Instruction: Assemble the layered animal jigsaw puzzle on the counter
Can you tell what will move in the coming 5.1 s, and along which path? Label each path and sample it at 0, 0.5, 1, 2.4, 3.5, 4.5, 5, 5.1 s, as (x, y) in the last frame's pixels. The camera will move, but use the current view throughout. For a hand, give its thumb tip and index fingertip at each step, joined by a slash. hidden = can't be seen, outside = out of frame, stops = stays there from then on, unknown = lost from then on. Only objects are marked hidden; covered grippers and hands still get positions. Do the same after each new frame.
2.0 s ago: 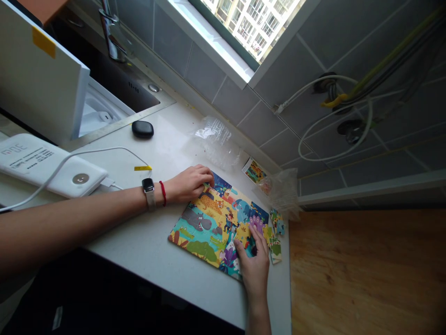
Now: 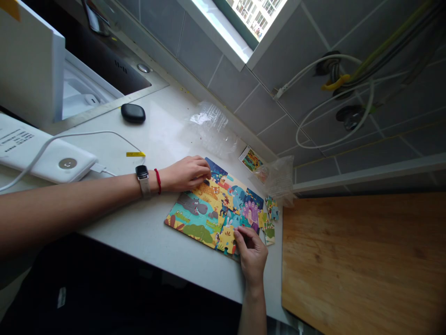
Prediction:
yellow puzzle piece with part of a blue figure: (228, 238) (225, 241) (225, 241) (224, 241) (226, 240) (232, 218) (229, 211) (229, 211)
right hand: (236, 232)/(237, 229) (233, 232)/(233, 230) (222, 247)/(226, 231) (221, 250)/(226, 231) (225, 247)/(229, 231) (229, 227)/(227, 217) stops

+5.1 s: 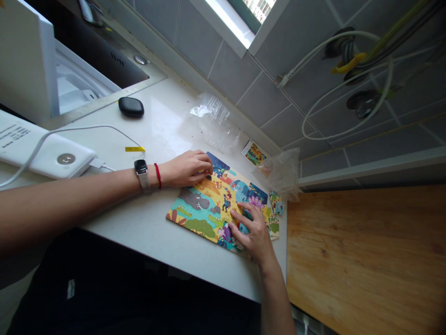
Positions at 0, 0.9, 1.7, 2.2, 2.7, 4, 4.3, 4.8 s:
yellow puzzle piece with green crocodile tail: (267, 213) (267, 213) (268, 213) (269, 212) (241, 238) (226, 236) stops
left hand: (209, 173)/(210, 177) (212, 165)/(213, 170) (212, 162)/(213, 161) (213, 163)/(211, 162) (214, 164)/(210, 164) stops
right hand: (233, 221)/(229, 212) (252, 220)/(246, 214) (261, 213)/(269, 206) (262, 212)/(269, 202) (238, 242)/(239, 229) (229, 249)/(228, 236) stops

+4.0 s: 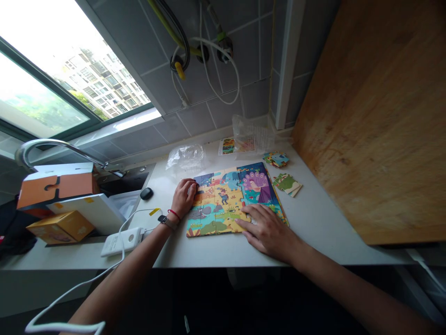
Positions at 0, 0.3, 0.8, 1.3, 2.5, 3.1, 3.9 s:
cream puzzle piece with green treetop: (284, 182) (284, 182) (284, 182) (284, 182) (284, 182) (283, 183) (261, 194)
left hand: (194, 184)/(198, 187) (194, 184)/(198, 187) (193, 184)/(198, 186) (193, 184)/(198, 187) (196, 186)/(198, 186) (192, 183)/(197, 186) (169, 179)/(183, 183)
right hand: (245, 230)/(237, 222) (246, 229)/(238, 220) (246, 229)/(239, 219) (245, 230)/(238, 219) (244, 238)/(236, 232) (283, 191)/(284, 178) (265, 202)/(258, 192)

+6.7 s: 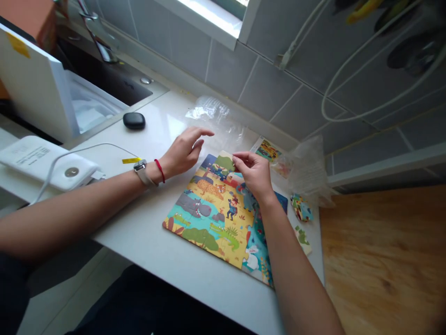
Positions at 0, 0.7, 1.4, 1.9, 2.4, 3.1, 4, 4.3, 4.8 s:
cream puzzle piece with green treetop: (224, 165) (215, 165) (213, 165) (211, 164) (209, 163) (206, 165) (204, 169) (204, 169) (207, 165)
left hand: (204, 142)/(216, 137) (212, 153)/(216, 147) (210, 157)/(216, 152) (200, 146)/(212, 140) (203, 146)/(212, 142) (209, 148)/(207, 158) stops
right hand: (232, 158)/(232, 159) (222, 153)/(221, 155) (215, 157)/(217, 156) (217, 156)/(218, 159) (213, 159)/(216, 156) (211, 164)/(206, 159) stops

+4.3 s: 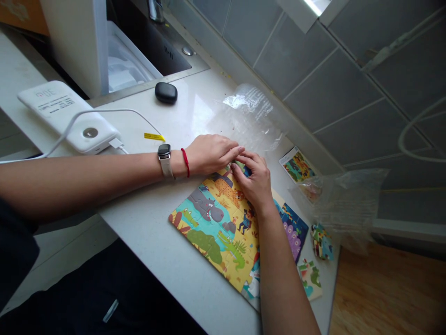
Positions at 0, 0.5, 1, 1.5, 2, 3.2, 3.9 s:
left hand: (242, 150)/(231, 159) (241, 148)/(230, 157) (240, 146)/(230, 155) (242, 149)/(230, 155) (243, 149)/(230, 156) (234, 230)/(217, 224) (242, 227)/(218, 217)
right hand: (234, 164)/(230, 158) (237, 162)/(232, 157) (261, 160)/(254, 156) (256, 160)/(249, 157) (255, 159)/(249, 158) (303, 170)/(281, 168) (335, 282)/(338, 276)

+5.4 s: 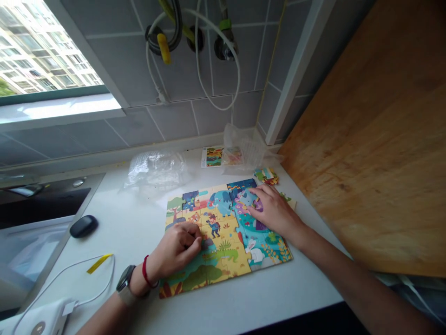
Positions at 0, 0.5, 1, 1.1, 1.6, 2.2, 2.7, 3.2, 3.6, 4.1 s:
light blue puzzle piece: (246, 202) (250, 197) (240, 202) stops
left hand: (201, 235)/(186, 256) (217, 230)/(210, 243) (213, 209)/(225, 208) (209, 207)/(222, 204) (219, 218)/(233, 211) (222, 217)/(235, 210) (222, 217)/(232, 205) (225, 218)/(232, 210) stops
right hand: (249, 206)/(245, 192) (257, 201)/(249, 186) (250, 206)/(238, 199) (249, 207)/(238, 201) (249, 209)/(238, 208) (248, 210)/(239, 205) (247, 215)/(239, 208) (250, 212)/(240, 207) (249, 210)/(241, 206) (261, 186)/(256, 181)

